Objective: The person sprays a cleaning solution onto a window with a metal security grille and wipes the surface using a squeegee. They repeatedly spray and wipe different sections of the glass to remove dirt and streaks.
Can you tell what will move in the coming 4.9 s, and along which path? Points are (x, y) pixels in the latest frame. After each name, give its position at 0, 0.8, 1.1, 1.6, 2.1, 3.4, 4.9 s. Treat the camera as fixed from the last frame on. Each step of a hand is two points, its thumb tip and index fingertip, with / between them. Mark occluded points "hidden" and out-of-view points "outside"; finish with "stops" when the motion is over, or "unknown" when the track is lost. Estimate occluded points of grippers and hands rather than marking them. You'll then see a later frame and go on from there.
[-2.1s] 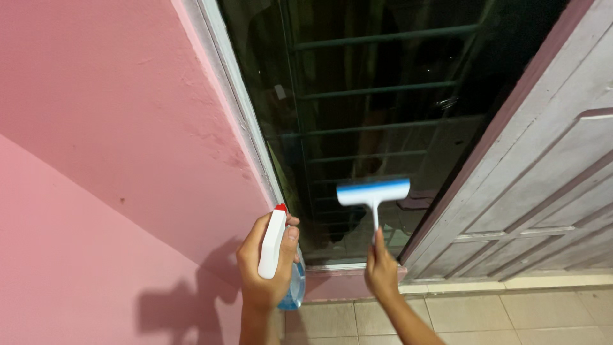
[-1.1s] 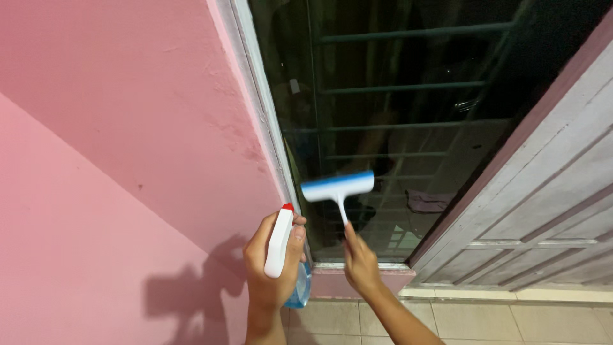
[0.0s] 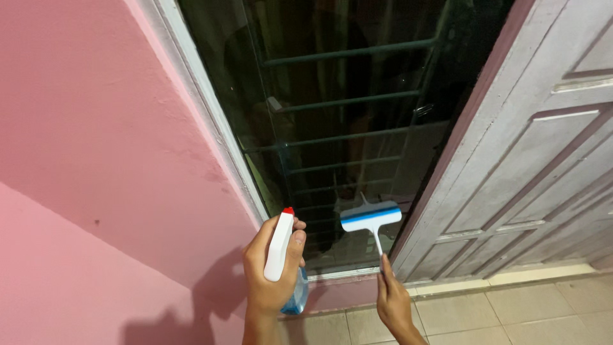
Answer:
spray bottle with white and red trigger head: (290, 269) (287, 270) (288, 268) (288, 269) (287, 271) (266, 277) (329, 271)
white squeegee with blue blade: (374, 230) (384, 214) (373, 204) (348, 175) (396, 137) (297, 107) (365, 247)
left hand: (299, 232)/(297, 217) (297, 233)/(292, 217) (297, 232)/(293, 218) (298, 233)/(294, 218) (298, 233)/(294, 219) (272, 239)/(269, 226) (338, 235)/(335, 220)
right hand: (379, 276)/(387, 253) (381, 255)/(392, 234) (383, 245)/(380, 235) (355, 214)/(353, 212) (397, 196)/(392, 193) (300, 166)/(301, 171) (376, 272)/(375, 275)

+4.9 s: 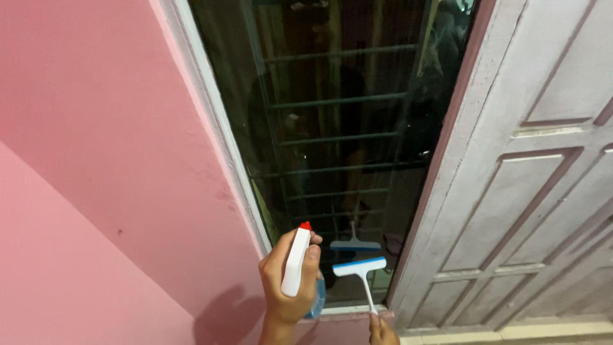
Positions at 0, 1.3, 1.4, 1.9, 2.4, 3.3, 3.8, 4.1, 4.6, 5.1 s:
spray bottle with white and red trigger head: (305, 278) (220, 185) (202, 176) (170, 175) (166, 185) (133, 117) (118, 184) (94, 90) (123, 136) (126, 128)
white squeegee with blue blade: (363, 276) (420, 83) (413, 32) outside outside outside outside outside hidden hidden
left hand: (313, 245)/(313, 231) (200, 65)/(224, 69) (171, 44)/(194, 59) (139, 33)/(165, 49) (126, 69)/(158, 65) unknown
right hand: (373, 302)/(373, 306) (420, 177)/(433, 150) (417, 149)/(446, 99) outside unknown

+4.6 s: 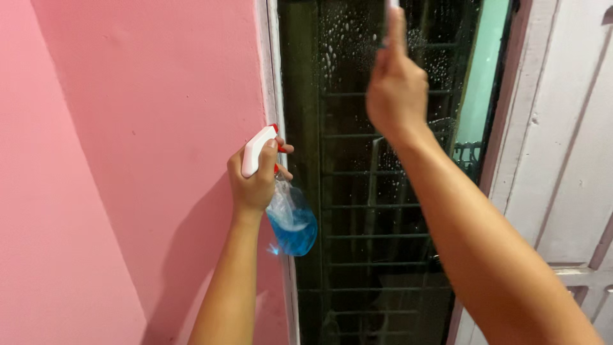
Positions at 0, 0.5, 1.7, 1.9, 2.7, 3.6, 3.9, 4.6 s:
white squeegee with blue blade: (391, 6) hidden (426, 35) (476, 42) (416, 52) (358, 95) (382, 64) (333, 61)
left hand: (270, 141)/(280, 137) (270, 142)/(281, 138) (267, 144)/(276, 139) (267, 144)/(278, 141) (280, 144)/(288, 143) (279, 146)/(287, 144) (279, 147)/(287, 144) (283, 151)/(290, 146)
right hand: (381, 55)/(401, 9) (335, 56)/(356, 14) (438, 93)/(446, 57) (474, 68)/(488, 31) (421, 113)/(433, 76) (369, 155)/(377, 120) (375, 75)/(393, 37) (342, 124)/(351, 84)

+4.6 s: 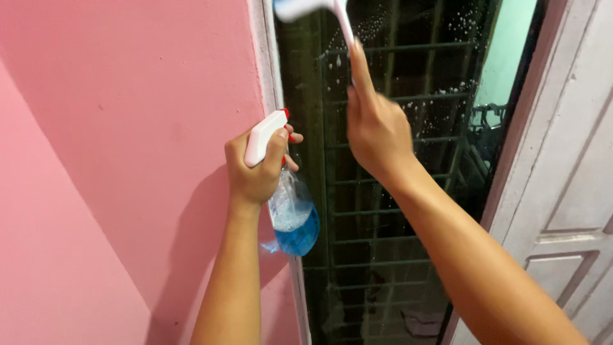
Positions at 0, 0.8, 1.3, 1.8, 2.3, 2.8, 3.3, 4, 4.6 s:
white squeegee with blue blade: (341, 11) (358, 18) (368, 22) (363, 28) outside outside (348, 16) (350, 27) (430, 21)
left hand: (281, 129)/(290, 122) (286, 128)/(293, 124) (286, 130)/(293, 125) (286, 124)/(293, 117) (287, 124)/(294, 122) (288, 125)/(295, 123) (291, 121)/(297, 120) (287, 120)/(295, 120) (282, 118)/(289, 117)
right hand: (351, 93)/(365, 42) (397, 8)/(393, 10) (361, 39)/outside (358, 50)/(372, 3) (356, 76)/(369, 18) (346, 83)/(361, 27) (344, 69)/(358, 23) (362, 103)/(373, 55) (425, 57)/(441, 7)

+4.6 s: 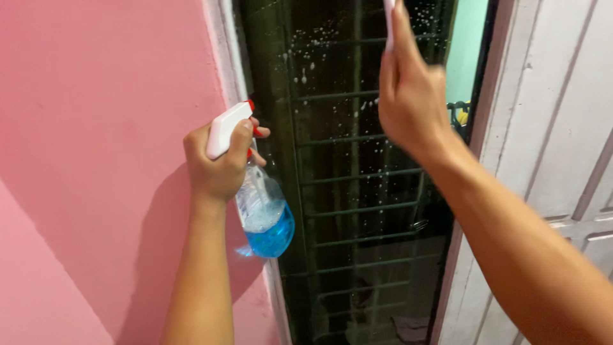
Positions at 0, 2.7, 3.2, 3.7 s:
spray bottle with white and red trigger head: (257, 191) (264, 178) stops
white squeegee with blue blade: (389, 14) (459, 40) hidden hidden
right hand: (387, 51)/(399, 0) (450, 86)/(462, 53) (461, 43)/(466, 20) (462, 52)/(481, 5)

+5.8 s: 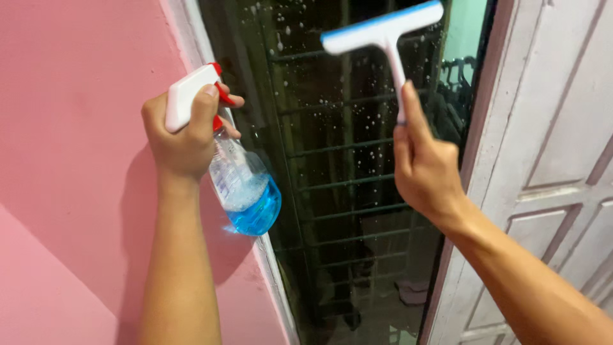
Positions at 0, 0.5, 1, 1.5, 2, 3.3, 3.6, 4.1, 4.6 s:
spray bottle with white and red trigger head: (230, 161) (234, 165) (231, 169) (235, 167) (236, 167) (239, 161) (238, 161) (242, 159) (243, 156)
white squeegee with blue blade: (389, 46) (334, 38) (303, 28) (337, 31) (370, 34) hidden (424, 83) (440, 52) (421, 59)
left hand: (208, 85)/(223, 85) (214, 87)/(229, 86) (211, 91)/(229, 93) (216, 88)/(233, 92) (218, 89)/(234, 86) (221, 91)/(233, 87) (221, 91)/(233, 90) (225, 91)/(236, 87) (229, 89)/(238, 91)
right hand: (396, 118)/(411, 69) (347, 116)/(359, 70) (311, 82)/(316, 35) (320, 52)/(318, 10) (373, 100)/(382, 54) (441, 10)/(445, 9) (428, 139)/(443, 101) (431, 119)/(449, 86) (419, 86)/(435, 52)

